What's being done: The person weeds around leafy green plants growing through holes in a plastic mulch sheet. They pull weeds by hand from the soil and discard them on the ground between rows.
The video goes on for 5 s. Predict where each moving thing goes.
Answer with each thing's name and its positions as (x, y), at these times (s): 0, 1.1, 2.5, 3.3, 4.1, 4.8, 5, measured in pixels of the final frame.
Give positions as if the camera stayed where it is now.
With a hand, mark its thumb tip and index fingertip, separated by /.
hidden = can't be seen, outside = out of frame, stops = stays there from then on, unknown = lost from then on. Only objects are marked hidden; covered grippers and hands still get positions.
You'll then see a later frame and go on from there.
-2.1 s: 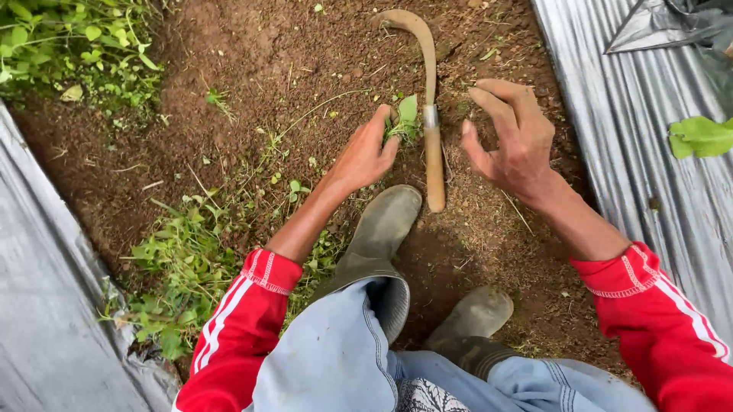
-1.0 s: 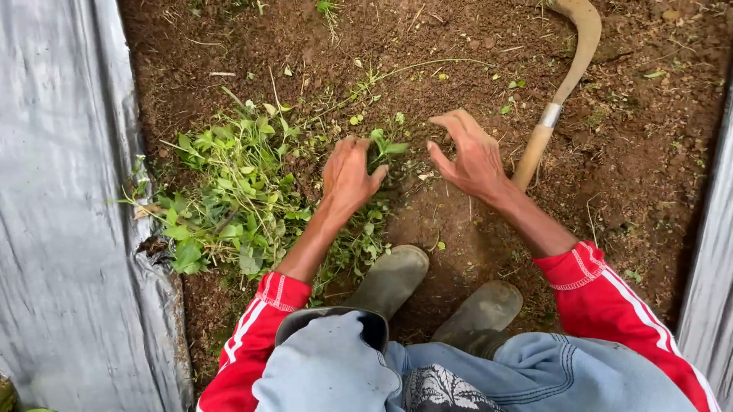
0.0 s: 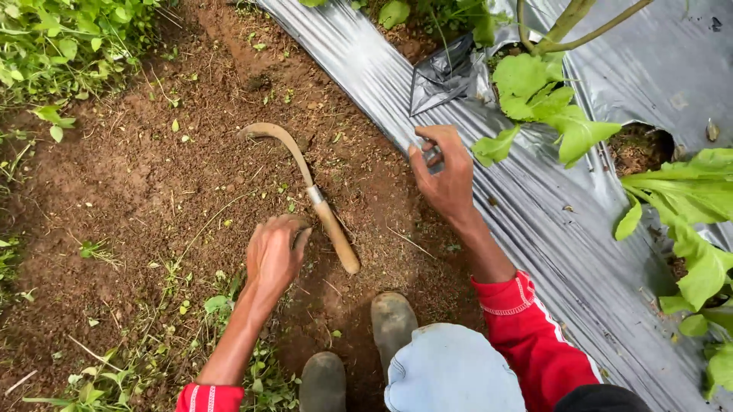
left hand: (309, 231)/(308, 231) (452, 105)/(443, 97) (514, 30)/(519, 46) (501, 61)/(504, 69) (327, 135)/(329, 130) (241, 209)/(244, 207) (291, 141)/(293, 138)
right hand: (414, 145)/(418, 131) (479, 143)/(511, 105) (486, 147)/(547, 75) (486, 145)/(545, 73) (435, 142)/(459, 97) (301, 158)/(282, 132) (360, 91)/(353, 54)

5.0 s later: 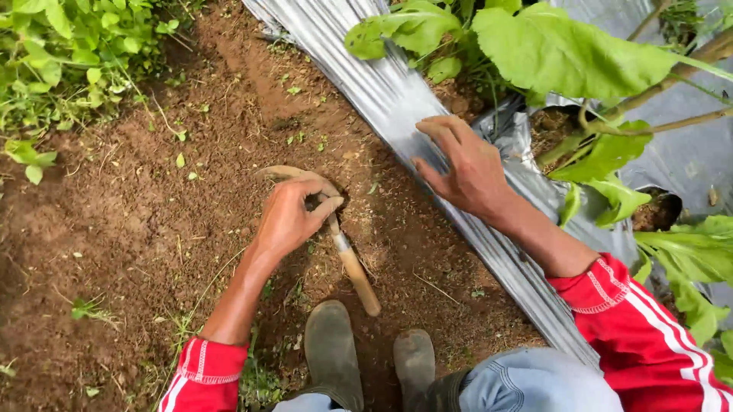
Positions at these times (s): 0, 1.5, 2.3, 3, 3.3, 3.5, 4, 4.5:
bunch of long grassy weeds: hidden hidden hidden (574, 68) (588, 51) (571, 26) (554, 73) (580, 114)
left hand: (337, 203)/(338, 199) (457, 85)/(462, 61) (453, 61)/(472, 58) (452, 64)/(471, 43) (453, 60)/(462, 46) (445, 64)/(439, 77) (449, 64)/(442, 72) (459, 58)/(439, 72)
right hand: (416, 159)/(416, 125) (460, 72)/(478, 51) (474, 66)/(470, 75) (534, 60)/(540, 57) (542, 55)/(533, 77) (486, 86)/(507, 107) (517, 85)/(537, 80) (536, 89)/(526, 119)

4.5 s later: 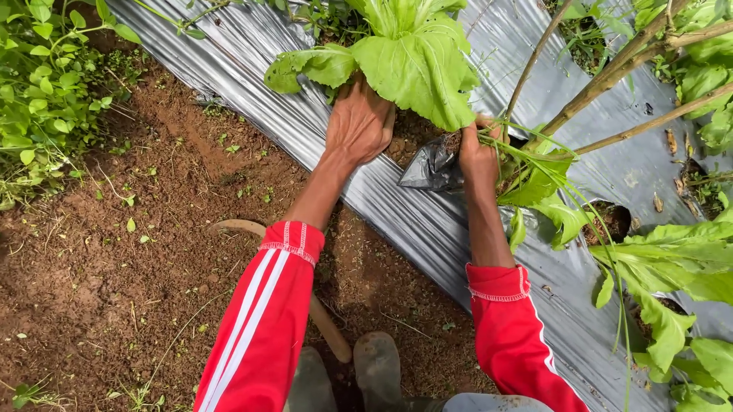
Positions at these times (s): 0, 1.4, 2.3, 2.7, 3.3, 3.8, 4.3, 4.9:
bunch of long grassy weeds: (515, 149) (500, 108) (500, 85) (490, 64) (473, 29) (462, 42) (454, 18) (478, 78)
left hand: (390, 109)/(375, 123) (388, 108)/(376, 115) (387, 107)/(393, 93) (389, 113)/(381, 115) (387, 111)/(380, 120) stops
right hand: (472, 128)/(467, 157) (442, 114)/(461, 132) (460, 94)/(463, 131) (448, 98)/(460, 102) (451, 103)/(454, 96) (457, 119)/(468, 105) (450, 109)/(468, 86) (454, 125)/(472, 115)

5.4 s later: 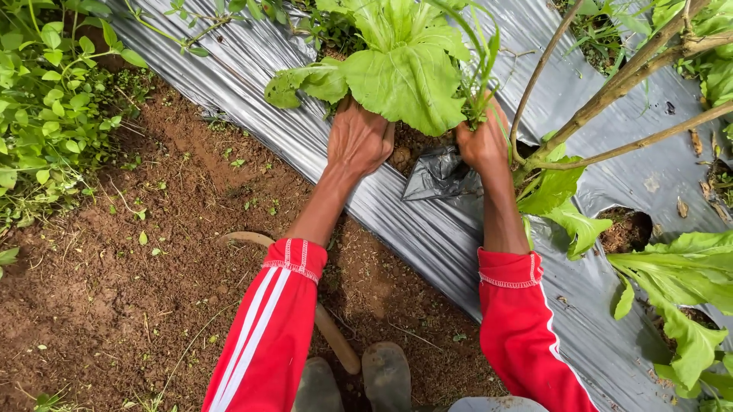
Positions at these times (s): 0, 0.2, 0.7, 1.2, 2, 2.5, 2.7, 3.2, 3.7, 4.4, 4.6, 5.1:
bunch of long grassy weeds: (481, 87) (495, 92) (449, 73) (489, 96) (442, 66) (445, 65) (475, 83) (438, 28) (480, 78) (473, 68) (453, 52) (476, 65)
left hand: (385, 124)/(380, 132) (384, 124)/(378, 133) (384, 126)/(378, 136) (382, 126)/(376, 137) (381, 129)/(375, 141) (382, 130)/(376, 143) (381, 130)/(374, 142) (381, 127)/(374, 140) (378, 128)/(373, 144) (376, 128)/(374, 125) (375, 128)/(373, 121) (371, 119)/(370, 106)
right hand: (458, 123)/(468, 112) (480, 138)/(478, 138) (468, 92)/(471, 97) (482, 111)/(489, 113) (463, 94)/(466, 109) (457, 99)/(458, 98) (457, 118)/(461, 114) (437, 131)/(452, 121) (453, 113)/(470, 102) (448, 97)/(458, 99) (437, 93)/(445, 90) (449, 116)/(464, 83)

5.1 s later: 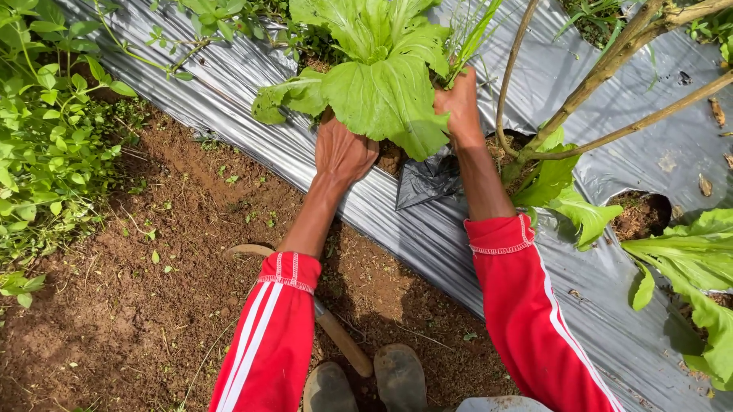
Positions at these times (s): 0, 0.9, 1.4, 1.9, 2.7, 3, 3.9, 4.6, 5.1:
bunch of long grassy weeds: (462, 55) (451, 83) (349, 221) (254, 281) outside outside (121, 362) stops
left hand: (360, 121)/(358, 108) (357, 177)/(355, 148) (370, 234)/(352, 199) (294, 274)/(297, 262) outside outside (316, 219)/(303, 232) (341, 138)/(326, 113) (335, 133)/(330, 140)
right hand: (442, 109)/(455, 73) (399, 138)/(424, 113) (347, 245)/(354, 231) (294, 302)/(294, 271) outside/(188, 403) (208, 360)/(194, 347) (352, 121)/(376, 97) (391, 127)/(409, 100) (397, 124)/(406, 90)

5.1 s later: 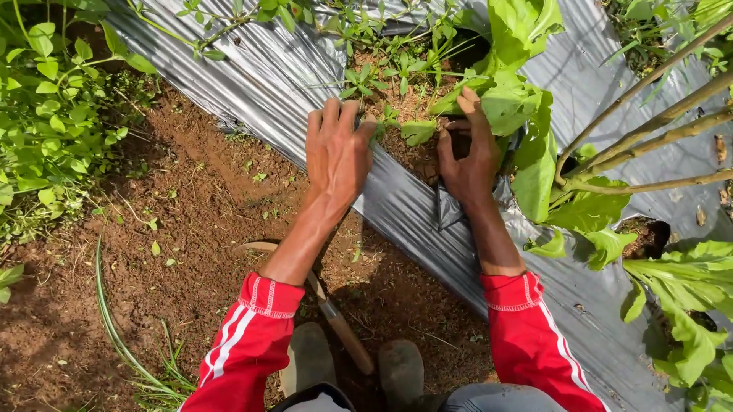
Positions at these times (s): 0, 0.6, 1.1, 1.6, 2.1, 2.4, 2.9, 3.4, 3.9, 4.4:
bunch of small-leaved weeds: (366, 87) (380, 71) (359, 79) (359, 72) (381, 56) (393, 63) (394, 63) (398, 55) (353, 54) (376, 53)
left hand: (372, 128)/(365, 135) (374, 78)/(379, 69) (334, 106)/(346, 84) (345, 88)/(357, 74) (371, 50)/(367, 61) (387, 40)/(369, 19) (373, 51)/(366, 51) (347, 58)/(364, 71) (354, 81)/(368, 69) (352, 55)/(352, 59)
right hand: (443, 129)/(462, 95) (443, 130)/(453, 108) (444, 130)/(456, 109) (445, 130)/(459, 110) (448, 128)/(450, 120) (451, 128)/(454, 108) (450, 132)/(450, 125) (451, 128)/(451, 116) (449, 128)/(452, 112) (449, 130)/(446, 125)

